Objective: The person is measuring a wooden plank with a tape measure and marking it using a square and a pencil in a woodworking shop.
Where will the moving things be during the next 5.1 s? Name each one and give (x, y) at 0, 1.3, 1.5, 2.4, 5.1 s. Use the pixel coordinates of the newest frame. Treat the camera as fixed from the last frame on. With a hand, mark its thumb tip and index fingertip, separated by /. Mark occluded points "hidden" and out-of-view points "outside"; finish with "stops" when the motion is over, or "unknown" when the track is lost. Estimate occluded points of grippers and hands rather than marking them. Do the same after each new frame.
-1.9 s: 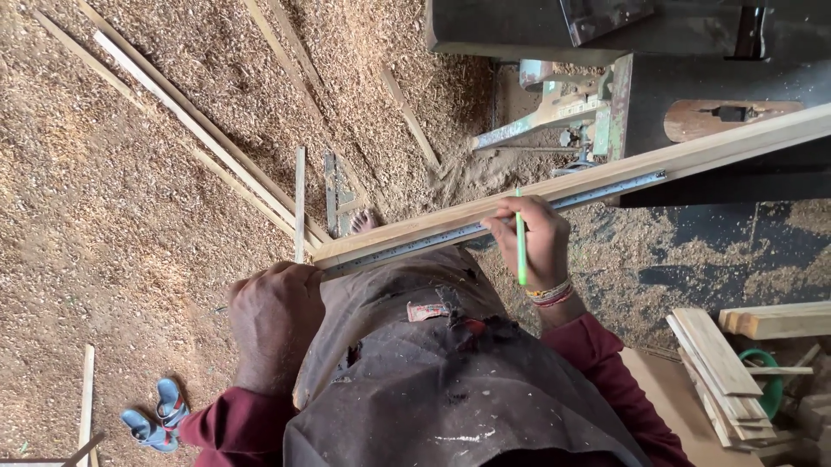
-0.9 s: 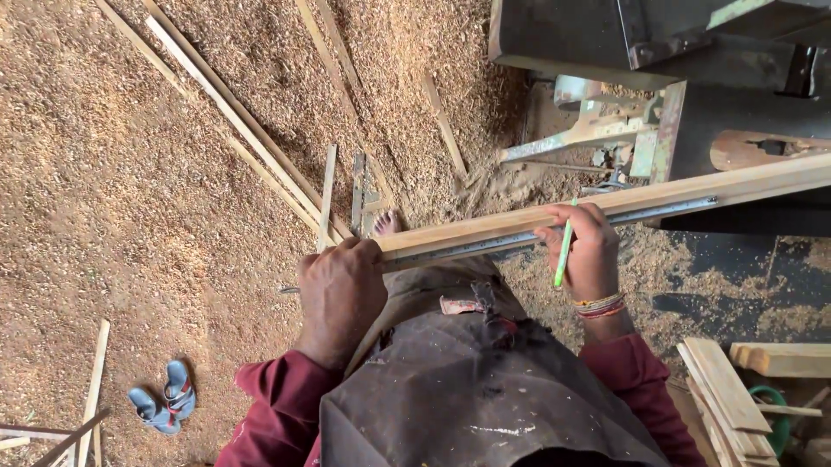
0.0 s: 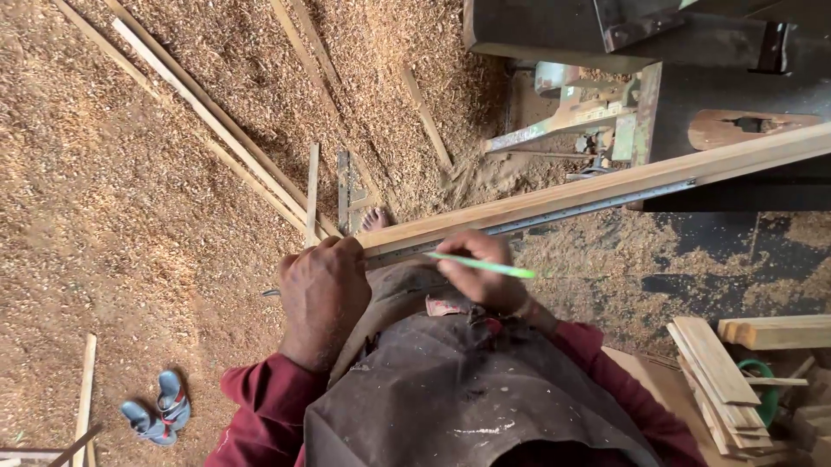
green pencil: (483, 265) (469, 263) (467, 264) (540, 249) hidden
blue tape measure: (500, 228) (496, 229) (494, 229) (477, 232) outside
left hand: (357, 257)/(356, 261) (355, 255)/(356, 257) (354, 255)/(355, 257) (350, 253)/(352, 260) outside
right hand: (449, 257)/(443, 249) (427, 260)/(432, 254) (427, 260)/(431, 253) (495, 219)/(488, 219) outside

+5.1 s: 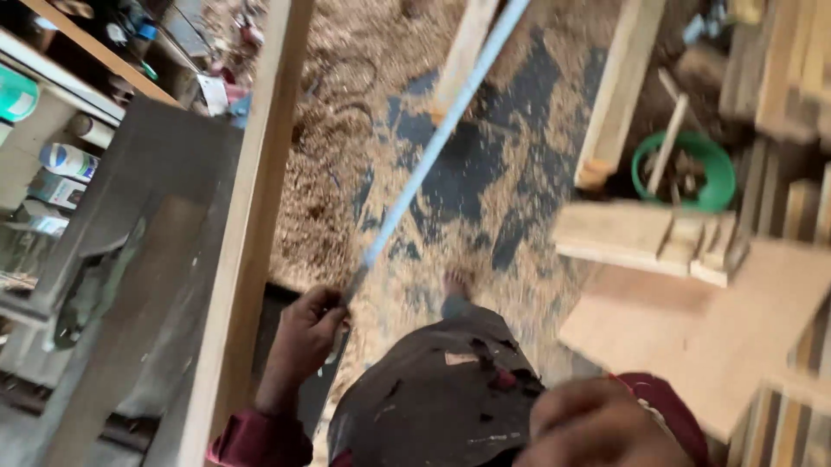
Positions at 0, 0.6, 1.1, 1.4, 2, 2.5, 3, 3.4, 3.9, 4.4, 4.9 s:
green pencil: hidden (509, 63) outside outside outside outside outside outside outside outside outside
blue tape measure: (435, 145) (434, 5) outside outside outside outside outside outside outside outside outside
left hand: (342, 305)/(346, 302) (364, 177)/(364, 175) (317, 84)/(318, 87) (313, 68)/(317, 75) (338, 63)/(340, 72) (338, 69)/(344, 77) (334, 64)/(343, 72) (334, 71)/(345, 79) (328, 66)/(339, 74) stops
right hand: outside (485, 49)/(469, 46) outside outside outside outside outside outside outside outside outside

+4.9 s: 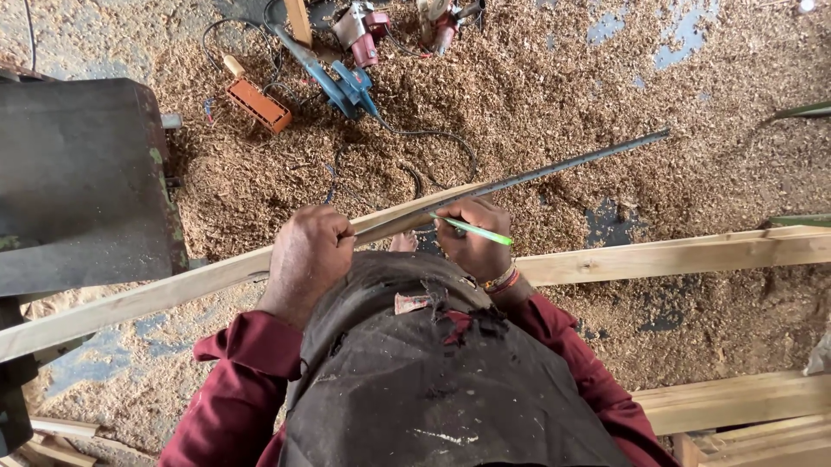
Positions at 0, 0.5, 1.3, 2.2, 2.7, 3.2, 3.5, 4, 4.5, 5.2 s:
green pencil: (475, 230) (475, 228) (508, 222) (389, 243) (255, 260) (378, 234) (366, 241) (232, 265) (323, 253) (472, 375)
blue tape measure: (487, 188) (486, 188) (469, 187) (222, 273) (74, 325) stops
black try square: hidden hidden hidden outside outside outside outside outside (39, 246) (399, 286)
left hand: (344, 227)/(341, 244) (345, 228)/(343, 243) (347, 231)/(353, 231) (245, 206)/(236, 195) outside outside outside outside outside (348, 278)/(345, 208)
right hand: (438, 218)/(440, 212) (438, 218)/(442, 212) (457, 218)/(457, 215) (347, 233)/(340, 223) (234, 252)/(221, 244) (370, 260)/(367, 256) (366, 270)/(354, 252) (224, 259)/(219, 242) (286, 228)/(269, 228) (437, 356)/(440, 332)

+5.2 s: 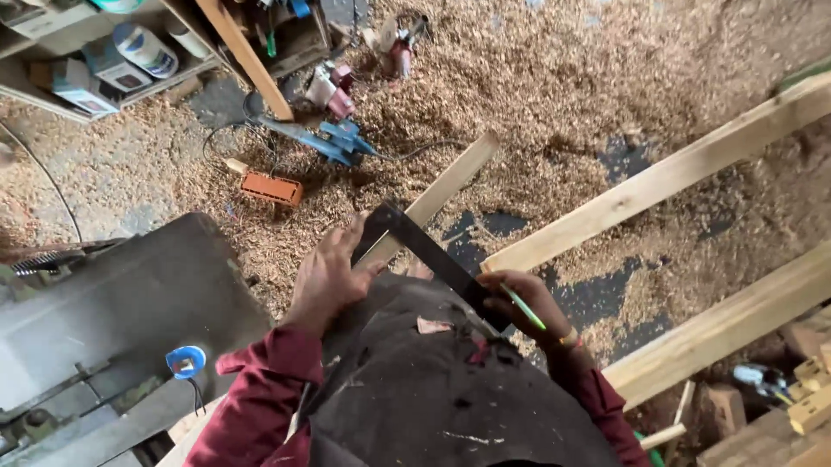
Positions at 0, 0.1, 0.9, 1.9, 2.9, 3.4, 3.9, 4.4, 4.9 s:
green pencil: (522, 306) (518, 302) (448, 245) (481, 213) (505, 159) (493, 139) (492, 137) (491, 138) (502, 195)
black try square: (426, 250) (427, 255) (421, 210) (431, 222) (425, 238) (426, 233) (423, 232) (421, 232) (415, 246)
left hand: (383, 267)/(357, 211) (384, 274)/(361, 217) (400, 256)/(388, 194) (399, 250)/(385, 194) (379, 240)/(367, 205) (378, 233)/(364, 201) (376, 232)/(362, 199) (373, 231)/(360, 196) (364, 250)/(364, 220)
right hand: (485, 303)/(479, 283) (481, 292)/(478, 275) (450, 243)/(435, 228) (444, 202)/(443, 201) (471, 155)/(467, 158) (459, 148)/(462, 150) (458, 153)/(462, 156) (461, 159)/(465, 160) (470, 177)/(457, 177)

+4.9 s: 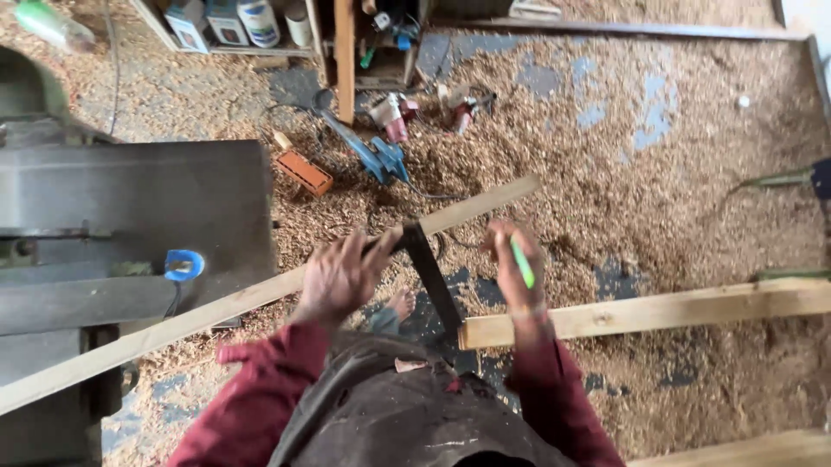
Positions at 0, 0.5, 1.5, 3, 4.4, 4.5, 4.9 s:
green pencil: (521, 261) (332, 368) outside outside outside outside outside
black try square: (427, 269) (263, 363) outside outside outside outside outside
left hand: (379, 252)/(392, 226) (230, 401)/(185, 379) outside outside outside outside outside
right hand: (501, 232)/(488, 227) (322, 394)/(300, 336) outside outside outside outside outside

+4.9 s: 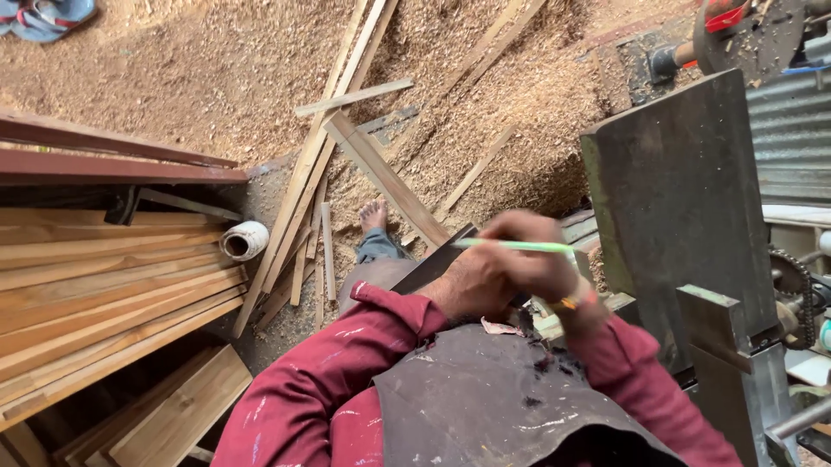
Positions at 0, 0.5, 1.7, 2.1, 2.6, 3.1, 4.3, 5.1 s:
green pencil: (514, 245) (522, 198) (529, 236) (489, 241) (482, 228) (535, 212) (534, 292) (437, 213)
black try square: (431, 266) (437, 265) (429, 267) (419, 273) (418, 271) (417, 264) (394, 249) (388, 256)
left hand: (509, 302)/(513, 274) (513, 306)/(516, 268) (514, 294)/(512, 275) (513, 299)/(515, 285) (506, 307)/(507, 288) (507, 303)/(508, 274) (494, 292)/(480, 258) (491, 296)/(504, 270)
right hand: (481, 245)/(480, 237) (484, 203)/(488, 199) (502, 232)/(499, 219) (460, 239)/(455, 222) (458, 241)/(454, 235) (509, 207)/(501, 198) (507, 283)/(497, 272) (415, 223)/(413, 217)

